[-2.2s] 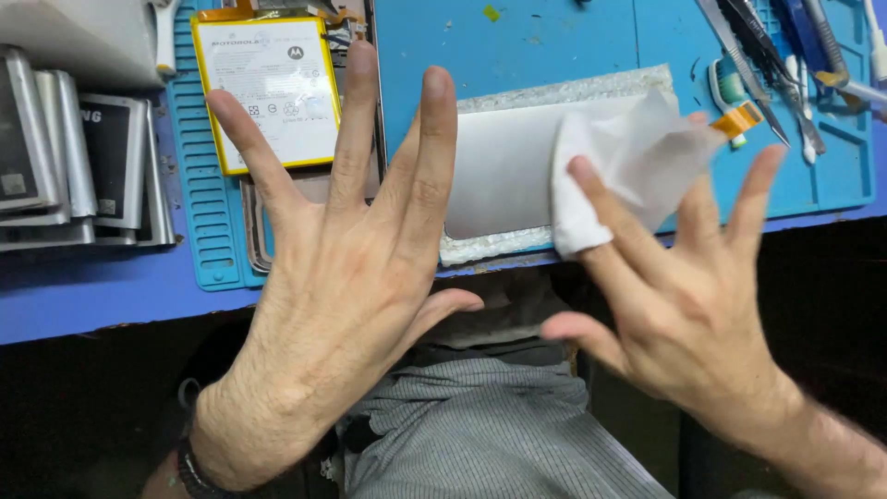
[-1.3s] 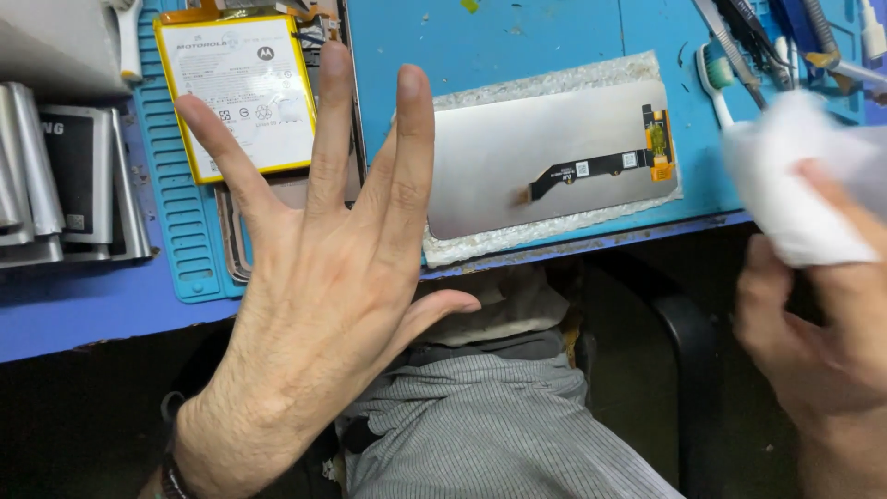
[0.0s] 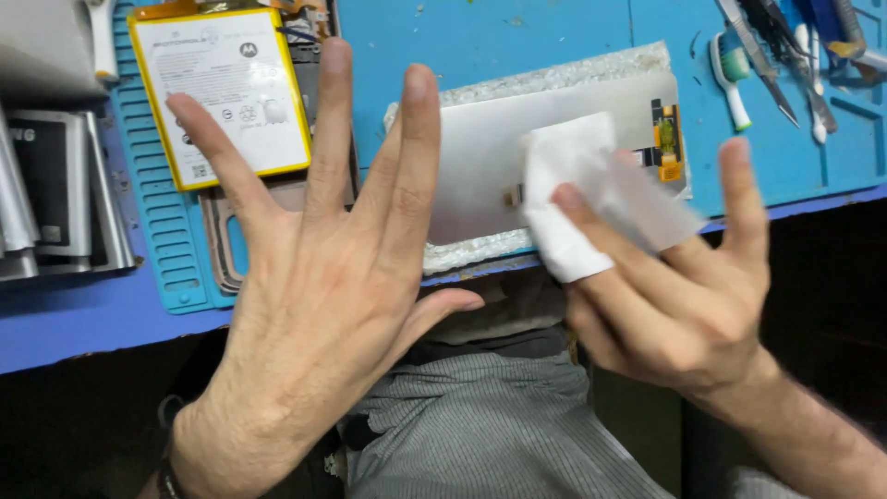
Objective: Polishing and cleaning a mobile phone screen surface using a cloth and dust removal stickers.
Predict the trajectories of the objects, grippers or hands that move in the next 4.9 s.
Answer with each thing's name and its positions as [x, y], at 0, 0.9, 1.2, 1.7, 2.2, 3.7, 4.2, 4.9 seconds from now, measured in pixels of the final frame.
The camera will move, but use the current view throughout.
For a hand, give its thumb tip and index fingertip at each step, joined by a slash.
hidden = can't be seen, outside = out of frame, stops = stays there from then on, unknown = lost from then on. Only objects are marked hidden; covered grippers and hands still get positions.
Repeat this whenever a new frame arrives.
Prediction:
white cleaning cloth: [593, 194] [746, 170] [795, 152] [731, 68] [678, 59] [663, 57] [646, 73] [622, 100]
right hand: [593, 279]/[572, 216] [679, 251]/[672, 197] [765, 208]/[744, 165] [638, 211]/[657, 82] [604, 207]/[622, 116] [563, 260]/[597, 78] [556, 277]/[587, 119] [552, 283]/[592, 144]

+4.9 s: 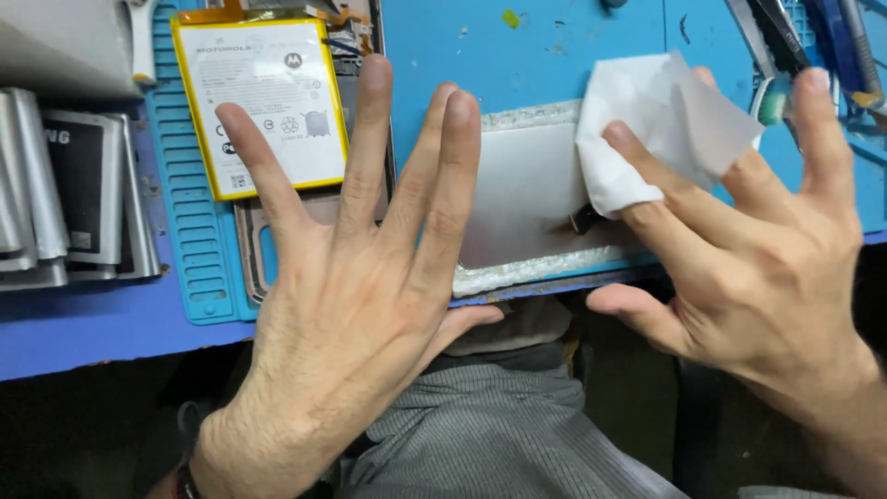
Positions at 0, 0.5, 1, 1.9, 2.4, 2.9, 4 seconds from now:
white cleaning cloth: [657, 128] [703, 87] [668, 158] [612, 162] [617, 147] [796, 226] [865, 221]
phone display panel: [565, 191] [565, 191] [565, 191] [565, 191] [565, 191] [565, 191] [585, 203]
left hand: [501, 318]/[476, 110] [501, 313]/[466, 105] [502, 311]/[476, 106] [497, 311]/[481, 108] [502, 312]/[483, 107] [534, 345]/[511, 140] [582, 266]/[598, 122]
right hand: [580, 305]/[619, 167] [664, 258]/[656, 111] [613, 319]/[635, 181] [581, 328]/[580, 185] [587, 336]/[595, 170] [733, 299]/[768, 246] [883, 232]/outside

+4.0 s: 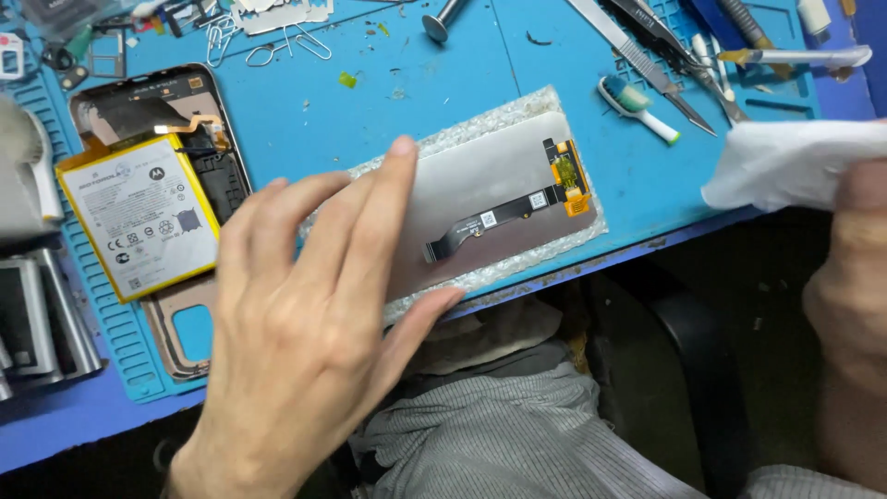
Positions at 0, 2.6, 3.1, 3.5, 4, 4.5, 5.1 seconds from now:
white cleaning cloth: [797, 164] hidden hidden hidden [733, 203] [715, 209] [733, 209]
phone display panel: [457, 215] [444, 233] [410, 219] [410, 219] [472, 141] [470, 137] [434, 214]
left hand: [461, 277]/[397, 152] [473, 304]/[501, 273] [398, 426]/[410, 367] [483, 280]/[405, 127] [478, 174]/[443, 45] [425, 172]/[432, 125] [410, 314]/[468, 138]

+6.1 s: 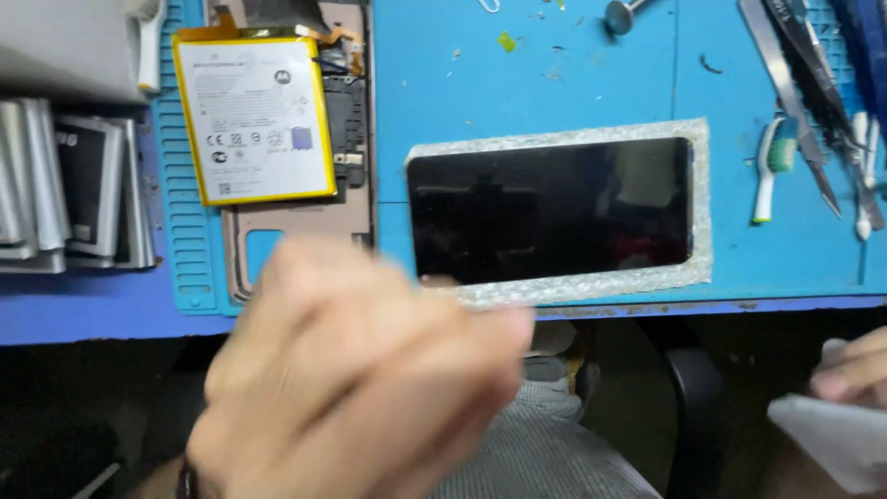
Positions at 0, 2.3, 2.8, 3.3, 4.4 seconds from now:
white cleaning cloth: [838, 437] [429, 360] [240, 430] outside outside
left hand: [534, 357]/[533, 314] [403, 362]/[410, 351] [199, 432]/[214, 384] outside outside

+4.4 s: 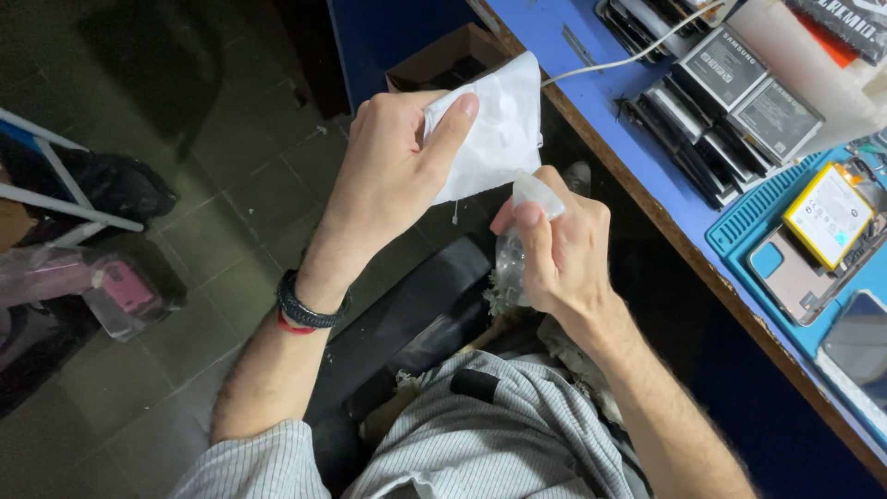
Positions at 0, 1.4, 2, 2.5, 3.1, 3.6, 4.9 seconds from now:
white cleaning cloth: [485, 132] [487, 133] [659, 325] [799, 489] outside outside outside
clear plastic spray bottle: [518, 249] [548, 9] [666, 36] hidden hidden hidden hidden
left hand: [475, 100]/[417, 151] [487, 97]/[468, 142] [660, 329]/[648, 328] [805, 466]/[773, 471] outside outside [863, 422]/outside
right hand: [533, 205]/[495, 232] [664, 4]/outside [660, 344]/[644, 320] outside/[804, 492] outside outside outside

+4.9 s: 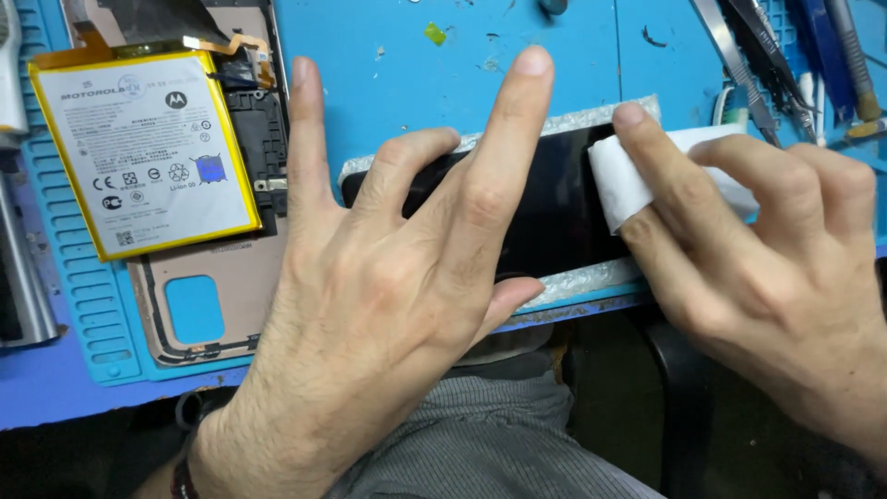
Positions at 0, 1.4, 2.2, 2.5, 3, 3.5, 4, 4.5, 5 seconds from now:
white cleaning cloth: [665, 173] [671, 132] [660, 182] [661, 242] [661, 165] [604, 146] [543, 192] [470, 248] [441, 256]
left hand: [524, 282]/[528, 93] [426, 301]/[297, 106] [420, 294]/[304, 117] [428, 293]/[303, 119] [429, 293]/[288, 118] [411, 299]/[313, 114] [424, 351]/[312, 133] [422, 343]/[306, 131] [422, 336]/[322, 122]
right hand: [655, 185]/[673, 235] [702, 191]/[620, 129] [671, 245]/[590, 181] [666, 302]/[590, 240] [661, 223]/[600, 158] [596, 207]/[538, 144] [533, 255]/[480, 195] [471, 330]/[408, 270] [415, 333]/[374, 271]

